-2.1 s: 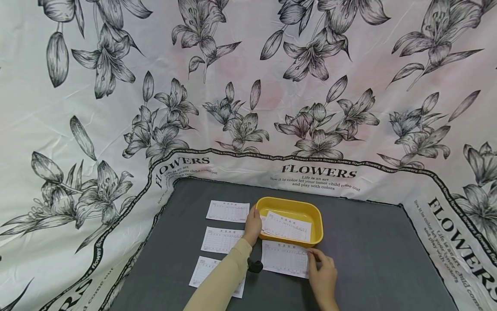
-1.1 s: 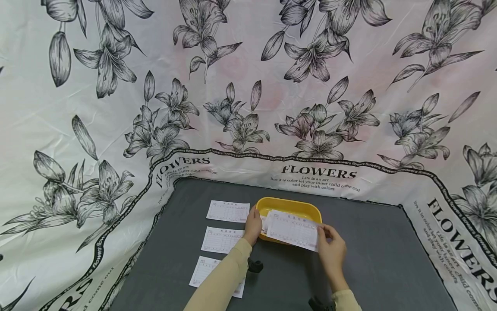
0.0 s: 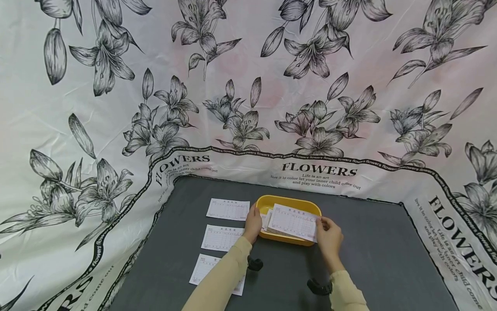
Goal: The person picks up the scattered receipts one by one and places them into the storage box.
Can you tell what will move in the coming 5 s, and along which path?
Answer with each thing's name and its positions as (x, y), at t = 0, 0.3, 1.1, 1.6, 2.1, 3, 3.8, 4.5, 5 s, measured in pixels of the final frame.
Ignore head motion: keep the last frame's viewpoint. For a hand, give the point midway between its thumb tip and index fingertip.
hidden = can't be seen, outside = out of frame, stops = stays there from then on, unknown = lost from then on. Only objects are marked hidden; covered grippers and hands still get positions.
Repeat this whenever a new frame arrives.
left hand: (261, 203) (261, 203) (262, 203) (261, 203) (261, 203) (263, 199) (231, 196) (218, 207) (219, 206)
right hand: (322, 217) (321, 215) (317, 216) (316, 215) (323, 215) (324, 227) stops

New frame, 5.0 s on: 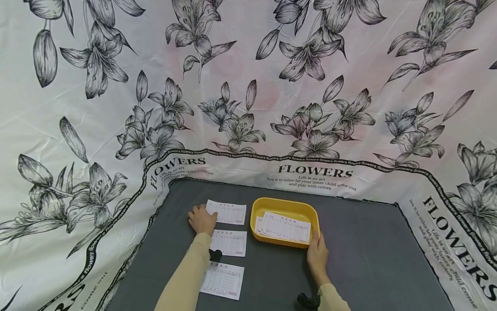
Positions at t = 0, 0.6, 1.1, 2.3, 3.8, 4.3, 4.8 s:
white paper receipt: (226, 213) (225, 214) (225, 217) (230, 198) (267, 213) (276, 221) (285, 227)
left hand: (215, 208) (214, 205) (211, 208) (213, 195) (251, 204) (263, 208) (268, 211)

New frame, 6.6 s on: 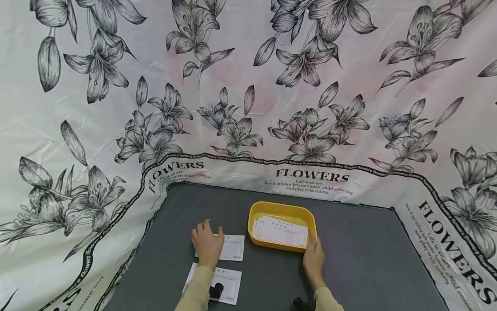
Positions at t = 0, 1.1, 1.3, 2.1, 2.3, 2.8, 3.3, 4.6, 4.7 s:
white paper receipt: (226, 247) (222, 246) (222, 246) (221, 247) (221, 247) (219, 247) (220, 247) (226, 221) (228, 221)
left hand: (221, 222) (206, 234) (207, 235) (207, 239) (207, 239) (207, 237) (205, 236) (210, 217) (213, 215)

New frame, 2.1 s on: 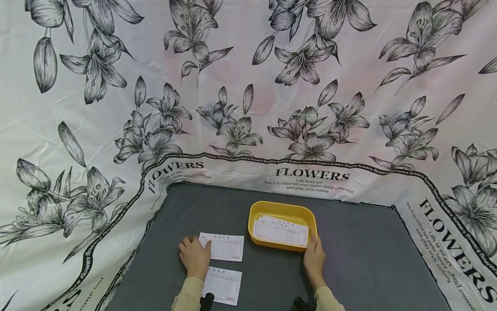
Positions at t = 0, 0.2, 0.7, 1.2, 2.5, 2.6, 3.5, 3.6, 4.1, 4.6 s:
white paper receipt: (221, 247) (220, 247) (219, 247) (220, 247) (225, 222) (227, 221) (232, 209) (236, 209) (251, 213) (262, 214)
left hand: (208, 239) (208, 239) (207, 237) (205, 236) (210, 217) (213, 215) (216, 204) (220, 204) (236, 206) (248, 207)

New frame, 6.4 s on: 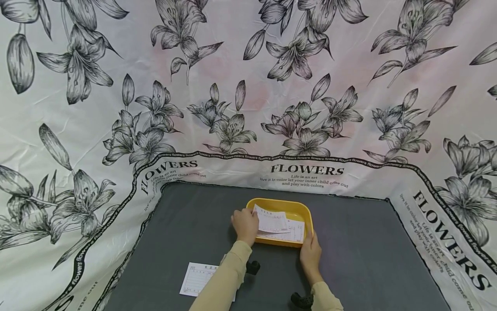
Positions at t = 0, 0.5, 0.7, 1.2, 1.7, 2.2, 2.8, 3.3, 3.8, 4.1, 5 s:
white paper receipt: (200, 279) (200, 279) (200, 279) (200, 279) (200, 279) (200, 279) (200, 279) (200, 279) (200, 279) (200, 279) (211, 282)
left hand: (259, 212) (258, 210) (257, 208) (250, 207) (241, 215) (232, 228) (214, 241) (201, 253) (203, 259) (206, 259) (202, 271)

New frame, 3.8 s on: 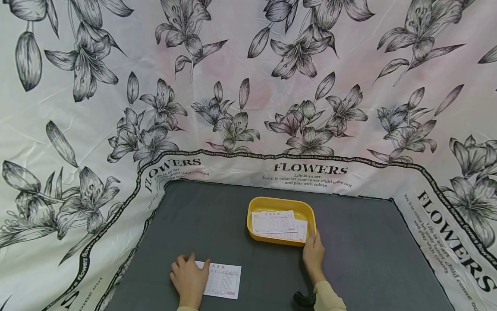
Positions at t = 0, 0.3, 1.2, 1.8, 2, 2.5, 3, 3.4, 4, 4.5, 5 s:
white paper receipt: (214, 280) (214, 280) (218, 282) (217, 283) (216, 285) (217, 286) (214, 282) (215, 280) (215, 264) (225, 247) (242, 236)
left hand: (205, 257) (208, 257) (205, 268) (204, 269) (203, 269) (203, 268) (196, 264) (201, 258) (203, 243) (211, 228) (227, 217)

